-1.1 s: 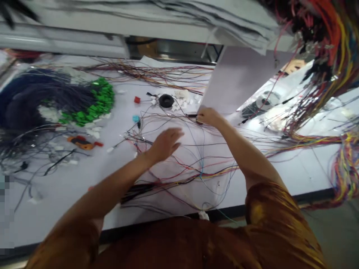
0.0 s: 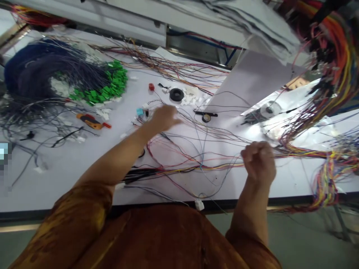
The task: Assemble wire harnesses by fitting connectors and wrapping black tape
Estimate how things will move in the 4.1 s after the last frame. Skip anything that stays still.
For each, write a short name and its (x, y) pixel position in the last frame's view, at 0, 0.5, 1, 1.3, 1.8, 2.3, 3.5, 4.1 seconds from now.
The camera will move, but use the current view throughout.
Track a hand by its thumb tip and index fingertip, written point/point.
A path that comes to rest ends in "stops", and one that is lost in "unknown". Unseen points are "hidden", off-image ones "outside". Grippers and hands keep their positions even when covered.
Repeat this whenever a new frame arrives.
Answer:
bunch of thin gray wires: (210, 132) (186, 134) (184, 123) (185, 126) (189, 124) stops
single thin gray wire: hidden hidden hidden hidden (187, 140) (168, 147) (149, 194) (159, 180)
white wired connector: hidden hidden hidden hidden hidden (88, 190) (88, 186) (69, 198)
left hand: (179, 128)/(177, 120) (164, 84)/(168, 87) (133, 69)/(139, 73) (141, 89)/(142, 92) (159, 119)/(157, 119) (107, 143)/(110, 145) (88, 190)/(95, 178) (77, 199)/(80, 192)
right hand: (256, 150)/(252, 148) (208, 183)/(211, 190) (215, 158)/(214, 161) (216, 157)/(214, 160) (217, 159)/(214, 161) (228, 149)/(230, 156) (103, 191)/(108, 192) (120, 172)/(124, 172)

